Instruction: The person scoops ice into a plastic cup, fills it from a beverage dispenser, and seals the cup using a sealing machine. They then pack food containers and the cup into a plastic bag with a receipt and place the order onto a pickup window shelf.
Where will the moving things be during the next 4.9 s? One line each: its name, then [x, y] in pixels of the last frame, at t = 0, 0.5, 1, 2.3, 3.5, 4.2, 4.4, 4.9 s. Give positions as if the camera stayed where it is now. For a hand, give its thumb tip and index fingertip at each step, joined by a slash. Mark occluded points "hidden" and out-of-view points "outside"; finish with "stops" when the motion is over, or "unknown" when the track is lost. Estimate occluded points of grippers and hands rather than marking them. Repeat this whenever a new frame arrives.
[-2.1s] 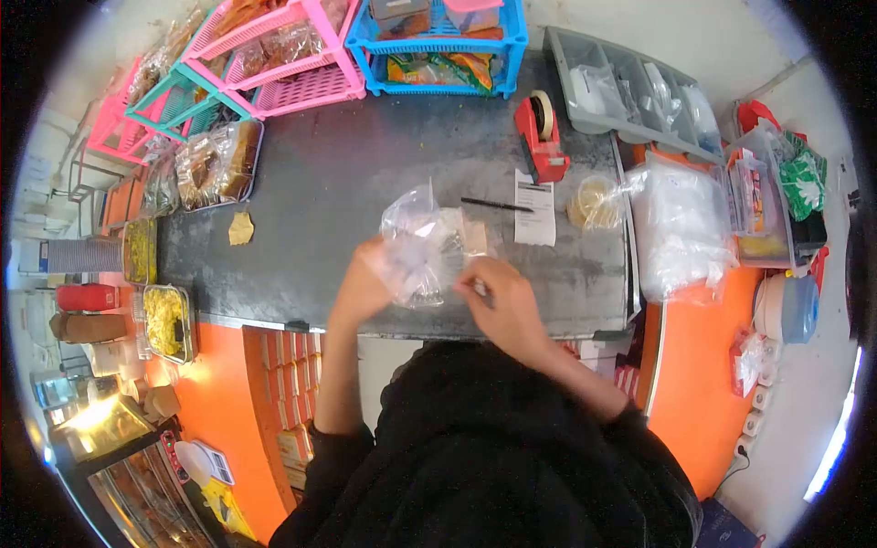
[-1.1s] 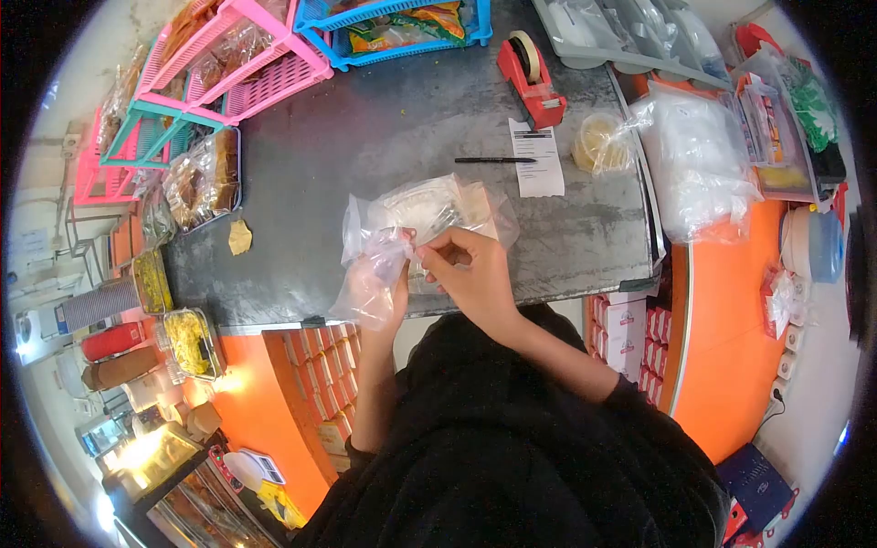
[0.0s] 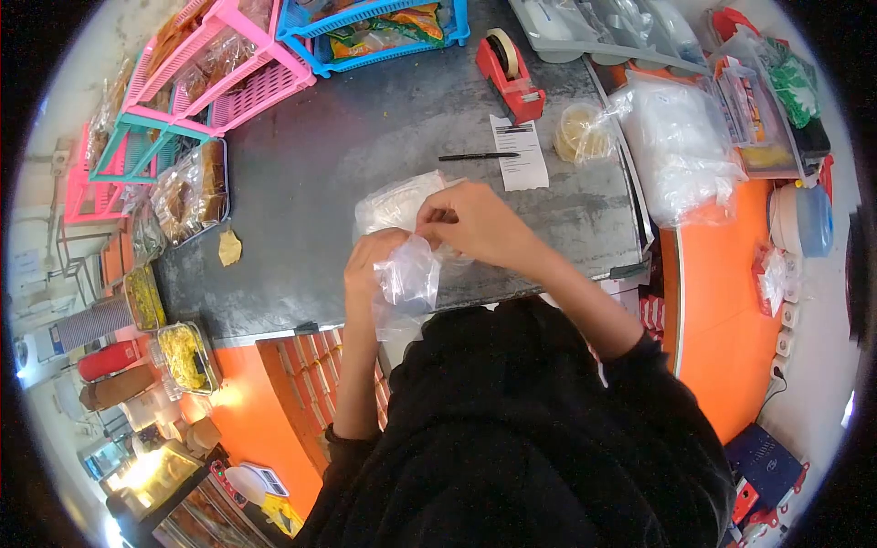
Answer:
clear plastic bag with food containers: [404, 226] [415, 226] [414, 217] [389, 225] [379, 224] [382, 226] [381, 221] [394, 218]
white printed receipt: [519, 153] [519, 153] [501, 165] [432, 221] [422, 220] [427, 229] [427, 228] [434, 222]
left hand: [405, 260]/[402, 238] [408, 261]/[386, 227] [447, 264]/[445, 248] [433, 245]/[413, 216] [424, 246]/[406, 212] [421, 277]/[418, 248] stops
right hand: [427, 225]/[433, 228] [466, 230]/[467, 222] [523, 189]/[526, 186] [509, 104]/[512, 105] [477, 118]/[494, 112] [520, 141]/[519, 145] [485, 260]/[488, 263] [444, 269]/[460, 280]

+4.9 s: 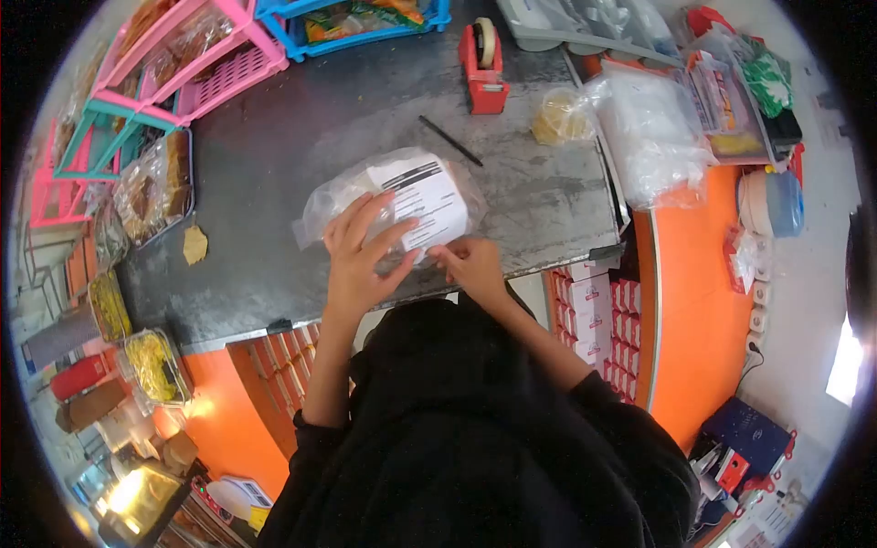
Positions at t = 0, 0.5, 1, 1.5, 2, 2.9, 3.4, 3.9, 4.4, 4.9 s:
clear plastic bag with food containers: [377, 199] [384, 212] [384, 212] [384, 212] [384, 212] [384, 198] [384, 216] [390, 221] [429, 189] [366, 245]
white printed receipt: [422, 200] [417, 199] [417, 199] [417, 199] [417, 199] [410, 198] [408, 207] [407, 222] [388, 233] [363, 247]
bagged cup of orange drink: [562, 116] [563, 117] [564, 125] [560, 116] [563, 214] [541, 209] [479, 101] [328, 143] [368, 144] [371, 181]
left hand: [410, 253]/[411, 222] [512, 224]/[508, 191] [576, 139]/[563, 134] [591, 132]/[581, 121] [458, 231]/[401, 234] [329, 191]/[308, 178] [306, 233]/[300, 211] [286, 210]/[314, 212] [322, 195]/[314, 190] [300, 232]/[286, 200]
right hand: [429, 252]/[445, 263] [614, 97]/[616, 92] [592, 107]/[591, 111] [590, 131]/[590, 124] [591, 184]/[602, 186] [558, 194]/[562, 198] [472, 33]/[459, 41] [337, 186]/[320, 182] [384, 161]/[365, 136] [534, 13]/[536, 11]

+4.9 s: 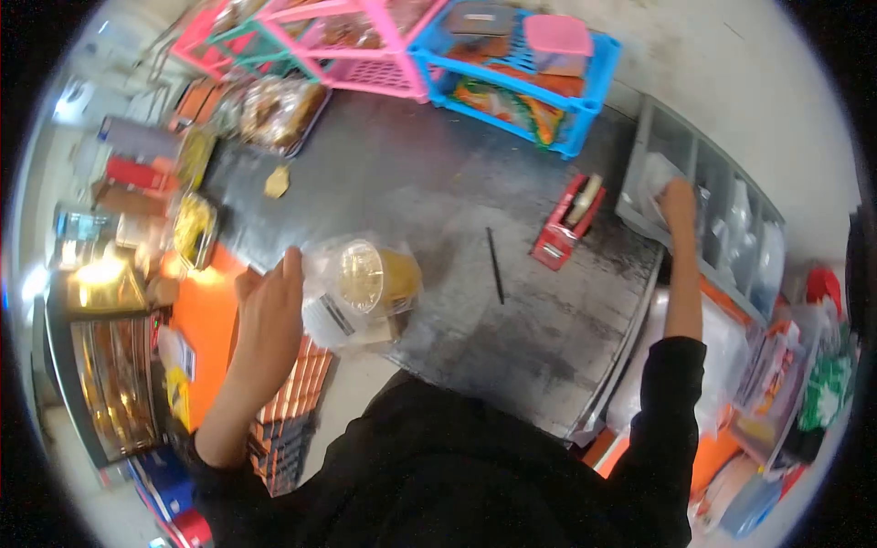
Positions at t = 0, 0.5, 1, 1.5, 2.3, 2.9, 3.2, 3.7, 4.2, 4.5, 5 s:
clear plastic bag with food containers: [343, 312] [315, 321] [321, 317] [309, 312] [294, 294] [295, 281] [292, 280] [288, 286] [305, 281] [315, 282] [321, 299]
white printed receipt: [326, 321] [310, 327] [318, 326] [307, 321] [319, 323] [327, 326] [324, 327] [279, 308] [288, 309] [294, 308] [321, 322]
bagged cup of orange drink: [375, 275] [349, 291] [343, 285] [316, 272] [293, 285] [302, 292] [300, 296] [299, 305] [323, 324] [332, 318] [318, 308]
left hand: [286, 292]/[292, 267] [277, 267]/[301, 268] [293, 285]/[320, 267] [278, 289]/[298, 263] [285, 282]/[283, 271] [287, 290]/[290, 277] [285, 289]/[289, 278] [286, 287]/[285, 271] [323, 308]/[336, 285] [336, 298]/[342, 259] [300, 290]/[292, 259]
right hand: [662, 193]/[667, 191] [693, 190]/[695, 195] [326, 309]/[331, 308] [309, 298]/[307, 297] [271, 297]/[277, 287] [285, 293]/[286, 291] [278, 295]/[282, 295] [278, 289]/[283, 290] [315, 282]/[317, 284] [337, 273]/[341, 278] [320, 247]/[328, 252]

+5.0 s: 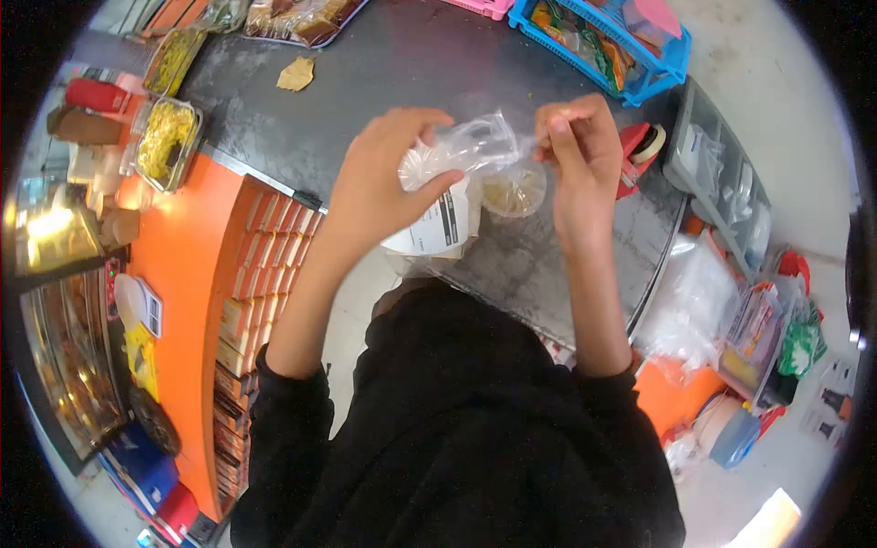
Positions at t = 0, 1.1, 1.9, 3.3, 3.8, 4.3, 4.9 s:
clear plastic bag with food containers: [436, 192] [595, 418] [588, 541] [619, 510] outside outside outside
white printed receipt: [432, 223] [586, 421] outside [611, 521] hidden hidden hidden
bagged cup of orange drink: [514, 189] [667, 369] outside [616, 544] outside outside outside
left hand: [456, 167]/[455, 123] [635, 400]/[608, 390] outside [623, 518]/[625, 518] unknown
right hand: [555, 111]/[560, 119] [711, 437]/[705, 439] outside outside unknown

